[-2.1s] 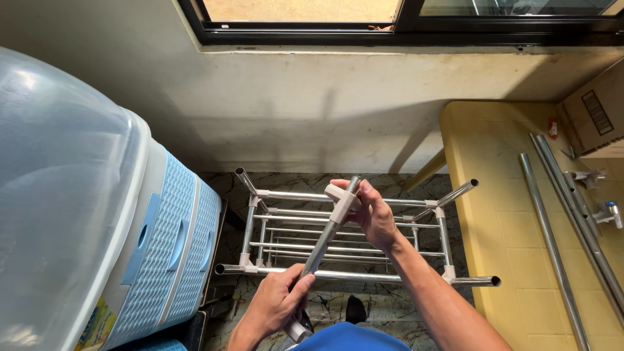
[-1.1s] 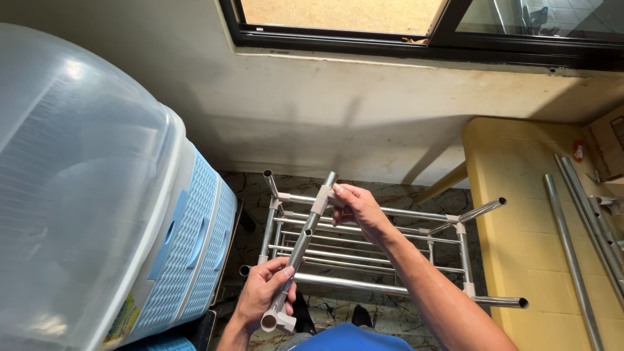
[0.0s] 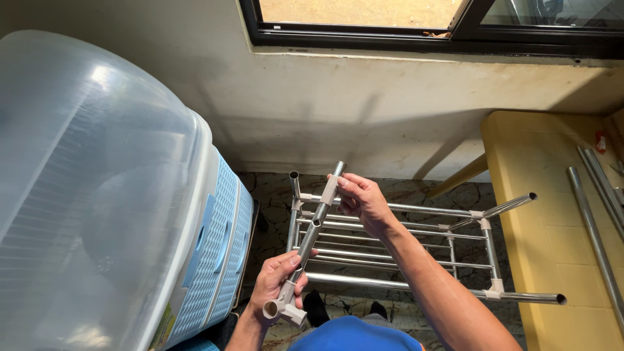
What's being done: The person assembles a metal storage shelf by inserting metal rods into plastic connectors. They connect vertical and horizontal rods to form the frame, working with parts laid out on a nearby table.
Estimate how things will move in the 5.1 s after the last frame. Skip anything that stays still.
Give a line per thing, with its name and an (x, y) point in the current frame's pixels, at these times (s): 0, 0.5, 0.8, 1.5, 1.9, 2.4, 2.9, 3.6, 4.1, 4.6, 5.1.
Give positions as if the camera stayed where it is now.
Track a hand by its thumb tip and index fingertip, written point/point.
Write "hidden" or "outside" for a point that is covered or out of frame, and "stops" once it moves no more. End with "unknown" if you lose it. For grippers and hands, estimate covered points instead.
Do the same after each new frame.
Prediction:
short metal tube with two plastic connectors: (309, 237) (304, 237) (305, 240) (308, 238) (309, 237) (310, 228) (323, 226) (325, 213) (302, 215) (308, 222) (307, 225)
left hand: (294, 256)/(315, 252) (289, 257)/(310, 252) (291, 260)/(311, 255) (302, 266)/(303, 251) (292, 264)/(300, 249) (293, 272)/(290, 246) (282, 261)/(298, 250) (267, 247)/(301, 238) (270, 252)/(282, 234) (278, 265)/(286, 242) (282, 273)/(282, 247)
right hand: (341, 179)/(329, 179) (334, 173)/(325, 179) (330, 175)/(324, 182) (328, 179)/(330, 189) (334, 176)/(333, 187) (345, 189)/(335, 192) (338, 184)/(333, 208) (342, 180)/(330, 196) (371, 175)/(334, 180) (364, 165)/(340, 170) (343, 169)/(333, 174)

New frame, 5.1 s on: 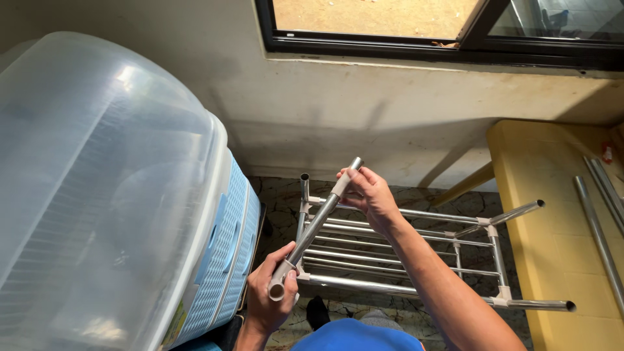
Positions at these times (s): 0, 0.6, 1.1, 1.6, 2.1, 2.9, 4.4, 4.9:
short metal tube with two plastic connectors: (316, 224) (319, 224) (347, 215) (362, 206) (366, 205) (367, 213) (370, 199) (372, 200)
left hand: (290, 271)/(291, 245) (305, 269)/(300, 246) (330, 263)/(327, 236) (346, 252)/(346, 230) (350, 249)/(346, 230) (351, 254)/(349, 231) (355, 242)/(350, 224) (335, 231)/(349, 216)
right hand: (352, 170)/(342, 174) (342, 169)/(337, 175) (376, 158)/(369, 164) (388, 151)/(382, 157) (388, 154)/(381, 163) (386, 160)/(378, 172) (369, 163)/(372, 184) (367, 166)/(374, 184)

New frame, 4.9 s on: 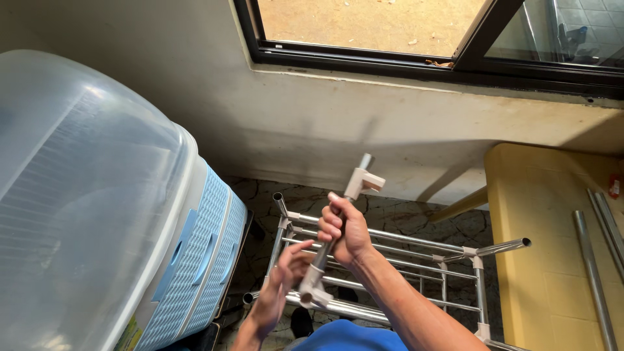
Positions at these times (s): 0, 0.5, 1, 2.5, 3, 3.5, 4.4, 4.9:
short metal tube with two plastic connectors: (336, 229) (320, 259) (316, 258) (289, 290) (284, 280) (295, 291) (366, 323) (378, 331)
left hand: (287, 263)/(312, 244) (294, 214)/(298, 197) (296, 222)/(299, 211) (265, 219)/(282, 236) (245, 214)/(264, 233) (273, 222)/(286, 234) (357, 259)/(358, 261) (376, 263)/(370, 269)
right hand: (334, 193)/(340, 212) (294, 248)/(309, 254) (300, 250)/(297, 247) (268, 280)/(272, 290) (318, 304)/(313, 303) (301, 322)/(306, 327) (363, 305)/(352, 321) (372, 312)/(372, 332)

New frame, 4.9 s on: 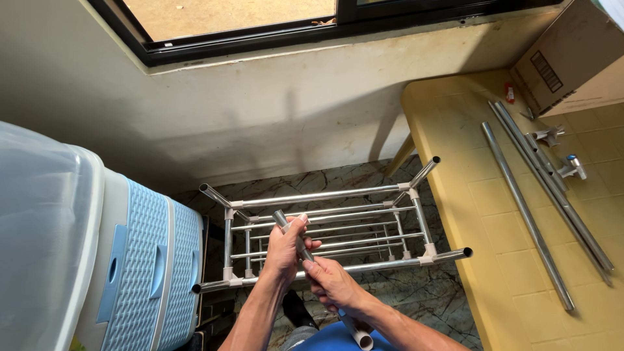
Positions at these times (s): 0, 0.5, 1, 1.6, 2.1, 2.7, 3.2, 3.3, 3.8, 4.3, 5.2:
short metal tube with two plastic connectors: (318, 275) (320, 268) (328, 251) (313, 239) (314, 250) (330, 232) (347, 239) (351, 240) (361, 229) (353, 213) (394, 194)
left hand: (302, 217)/(301, 225) (294, 213)/(291, 217) (313, 222)/(321, 225) (282, 209)/(293, 210) (282, 221)/(293, 224) (314, 214)/(325, 210) (342, 219)/(350, 220) (346, 218)/(354, 218) (357, 209)/(369, 211) (352, 198)/(358, 197) (400, 191)/(406, 185)
right hand: (307, 261)/(313, 278) (311, 245)/(302, 268) (332, 235)/(315, 252) (353, 270)/(344, 254) (364, 269)/(353, 269) (374, 251)/(366, 255) (438, 249)/(436, 249) (449, 250)/(447, 247) (452, 244)/(450, 245) (445, 227)/(448, 225) (472, 205)/(471, 205)

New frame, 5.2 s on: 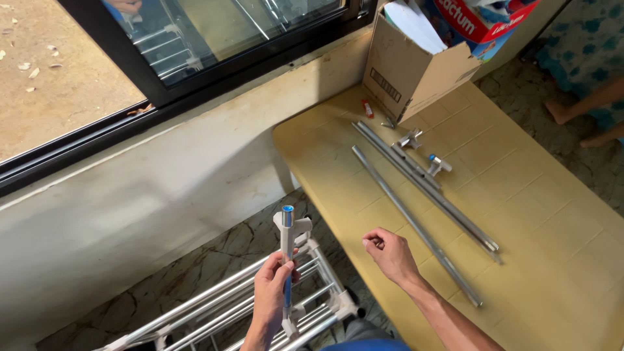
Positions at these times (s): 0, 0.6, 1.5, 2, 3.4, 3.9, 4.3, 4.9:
short metal tube with two plastic connectors: (287, 268) (319, 250) (308, 252) (308, 254) (290, 275) (286, 278) (284, 279) (287, 275)
long thick metal tube: (415, 225) (415, 210) (422, 215) (422, 215) (419, 209) stops
long thin metal rod: (426, 193) (426, 193) (433, 186) (431, 194) (411, 210) (407, 214) (412, 213) (413, 213)
left hand: (291, 263)/(296, 252) (321, 240)/(325, 230) (309, 243)/(312, 235) (308, 244)/(311, 237) (287, 263)/(290, 255) (280, 266)/(285, 258) (273, 264)/(283, 258) (280, 259)/(286, 256)
right hand: (365, 242)/(366, 240) (404, 214)/(404, 209) (421, 200)/(428, 183) (427, 201)/(434, 192) (410, 218)/(416, 212) (414, 226)/(414, 214) (415, 226)/(417, 211) (409, 222)/(413, 210)

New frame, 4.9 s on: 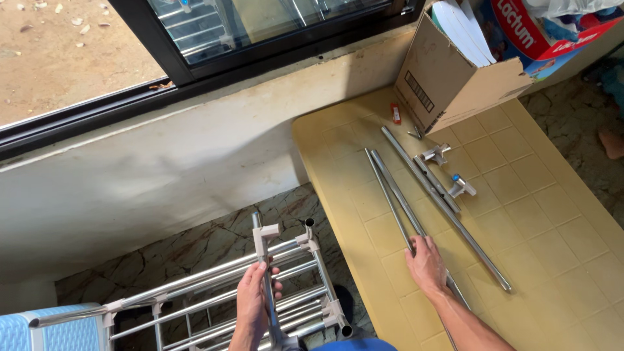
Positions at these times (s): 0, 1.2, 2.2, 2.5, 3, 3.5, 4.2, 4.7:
short metal tube with two plastic connectors: (266, 282) (259, 280) (231, 310) (221, 327) (209, 339) outside outside outside
long thick metal tube: (421, 234) (426, 228) (359, 281) (355, 291) (345, 296) (330, 309) (302, 345) outside
left hand: (262, 265)/(270, 262) (249, 256)/(254, 246) (204, 285)/(225, 279) (189, 294)/(210, 289) (181, 304)/(197, 290) (161, 318)/(186, 292) (128, 341)/(168, 332) outside/(160, 339)
right hand: (406, 249)/(413, 238) (415, 225)/(426, 215) (335, 271)/(339, 270) (328, 280)/(328, 263) (318, 283)/(316, 277) (297, 298)/(299, 290) (242, 346)/(249, 333) outside/(229, 346)

